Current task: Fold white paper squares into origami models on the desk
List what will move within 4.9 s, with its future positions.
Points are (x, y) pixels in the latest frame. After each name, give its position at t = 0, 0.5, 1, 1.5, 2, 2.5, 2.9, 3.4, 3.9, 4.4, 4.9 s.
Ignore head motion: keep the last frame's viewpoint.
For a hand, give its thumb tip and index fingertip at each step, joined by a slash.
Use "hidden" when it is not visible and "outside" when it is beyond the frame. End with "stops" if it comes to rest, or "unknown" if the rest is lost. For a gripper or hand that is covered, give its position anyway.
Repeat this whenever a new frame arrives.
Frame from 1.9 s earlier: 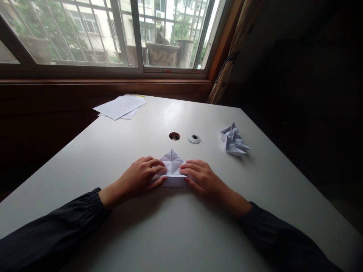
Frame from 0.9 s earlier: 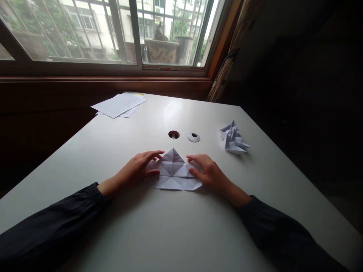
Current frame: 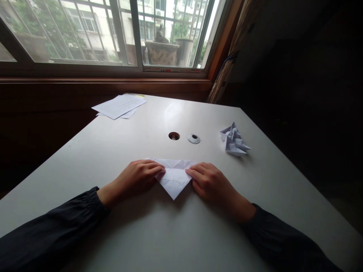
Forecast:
white folded paper origami boat: (174, 176) (174, 162) (173, 159) (175, 161) (176, 164) (172, 170) (170, 167) (172, 167) (171, 169) (171, 168) (175, 172)
left hand: (159, 175)/(165, 174) (157, 165)/(159, 153) (160, 168)/(162, 165) (163, 168)/(163, 161) (162, 163)/(168, 149) (160, 168)/(162, 169) (166, 172)/(167, 172) (164, 177)/(174, 182) (161, 182)/(170, 184) (160, 177)/(169, 177) (166, 159)/(167, 162)
right hand: (194, 179)/(186, 173) (195, 168)/(192, 165) (193, 165)/(188, 163) (189, 168)/(189, 160) (190, 164)/(192, 155) (191, 173)/(184, 173) (183, 175)/(171, 163) (185, 173)/(179, 172) (182, 178)/(175, 177) (181, 182)/(173, 173) (186, 163)/(184, 157)

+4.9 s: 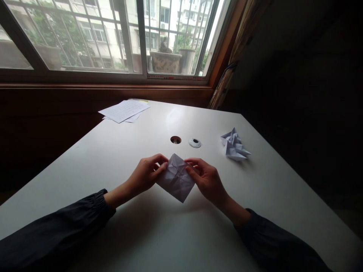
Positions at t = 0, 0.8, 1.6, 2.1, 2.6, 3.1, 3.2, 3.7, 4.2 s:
white folded paper origami boat: (176, 178) (176, 187) (173, 185) (173, 181) (172, 174) (172, 176) (172, 176) (174, 173) (177, 173)
left hand: (168, 164)/(168, 167) (166, 179)/(173, 171) (165, 174)/(170, 173) (161, 176)/(166, 166) (155, 173)/(160, 174) (157, 178)/(162, 175) (157, 177)/(163, 175) (160, 184)/(166, 178) (164, 169)/(168, 164)
right hand: (187, 168)/(185, 163) (183, 175)/(180, 173) (184, 177)/(178, 172) (187, 176)/(182, 170) (191, 180)/(185, 180) (189, 187)/(186, 186) (187, 189)/(185, 185) (191, 179)/(184, 179) (194, 171)/(190, 167)

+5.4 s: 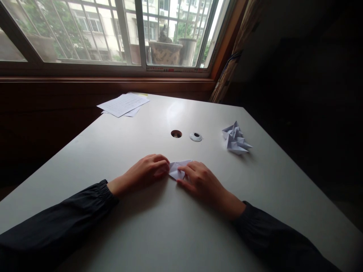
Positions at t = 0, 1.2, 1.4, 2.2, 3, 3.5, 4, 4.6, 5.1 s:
left hand: (167, 172)/(168, 171) (170, 176)/(169, 167) (170, 170)/(166, 162) (167, 164)/(170, 157) (167, 172)/(167, 172) (171, 163)/(175, 158) (169, 170)/(173, 171) (173, 175)/(174, 171) (177, 180)/(176, 154)
right hand: (179, 180)/(179, 172) (187, 174)/(185, 172) (189, 169)/(189, 162) (187, 166)/(183, 160) (183, 182)/(182, 176) (189, 164)/(185, 161) (186, 170)/(181, 171) (179, 175)/(176, 162) (180, 173)/(179, 173)

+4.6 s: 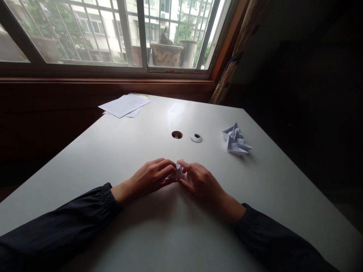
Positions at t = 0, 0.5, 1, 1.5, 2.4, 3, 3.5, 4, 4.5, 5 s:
white folded paper origami boat: (179, 170) (177, 169) (177, 170) (181, 164) (177, 163) (178, 163) (177, 164) (227, 148) stops
left hand: (175, 180)/(176, 175) (179, 185)/(178, 158) (179, 174)/(180, 168) (178, 166)/(176, 166) (175, 164)/(174, 158) (164, 164)/(164, 164) (162, 161)/(165, 151) (161, 164)/(164, 164) (161, 169)/(163, 169) (163, 180)/(168, 168)
right hand: (181, 179)/(178, 166) (182, 178)/(181, 176) (183, 177)/(185, 166) (185, 168)/(188, 162) (188, 165)/(191, 164) (194, 168)/(196, 170) (191, 171)/(188, 169) (237, 157)/(234, 156) (239, 157)/(238, 154) (197, 179)/(195, 162)

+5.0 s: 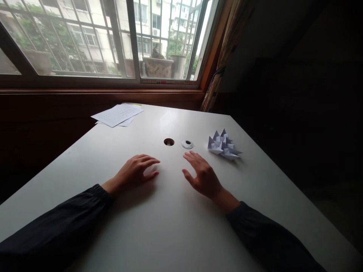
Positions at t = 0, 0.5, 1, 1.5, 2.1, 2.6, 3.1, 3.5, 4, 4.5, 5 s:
white folded paper origami boat: (216, 147) (216, 147) (216, 147) (216, 147) (216, 142) (168, 158) (170, 154) (171, 154) (163, 160) (168, 157) (168, 157)
left hand: (157, 173)/(161, 163) (158, 192)/(164, 163) (156, 192)/(162, 163) (160, 183)/(165, 158) (156, 161)/(147, 167) (157, 151)/(159, 141) (168, 145)/(162, 139) (168, 148)/(169, 144) (165, 149)/(165, 148) (164, 146)/(162, 138) (162, 148)/(163, 141)

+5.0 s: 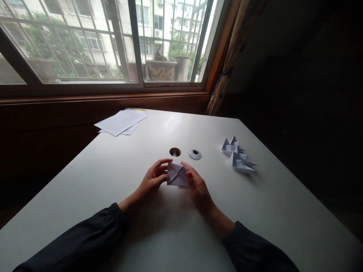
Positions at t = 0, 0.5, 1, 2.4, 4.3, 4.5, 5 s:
white folded paper origami boat: (177, 175) (182, 174) (178, 178) (181, 174) (177, 178) (177, 176) (171, 181)
left hand: (172, 174)/(172, 162) (175, 174)/(173, 164) (173, 173)/(174, 170) (174, 171)/(168, 160) (172, 175)/(173, 162) (170, 172)/(171, 160) (163, 162)/(160, 155)
right hand: (189, 173)/(181, 164) (180, 179)/(176, 179) (181, 191)/(181, 163) (182, 181)/(180, 180) (175, 202)/(189, 161) (176, 193)/(187, 163) (176, 191)/(178, 192)

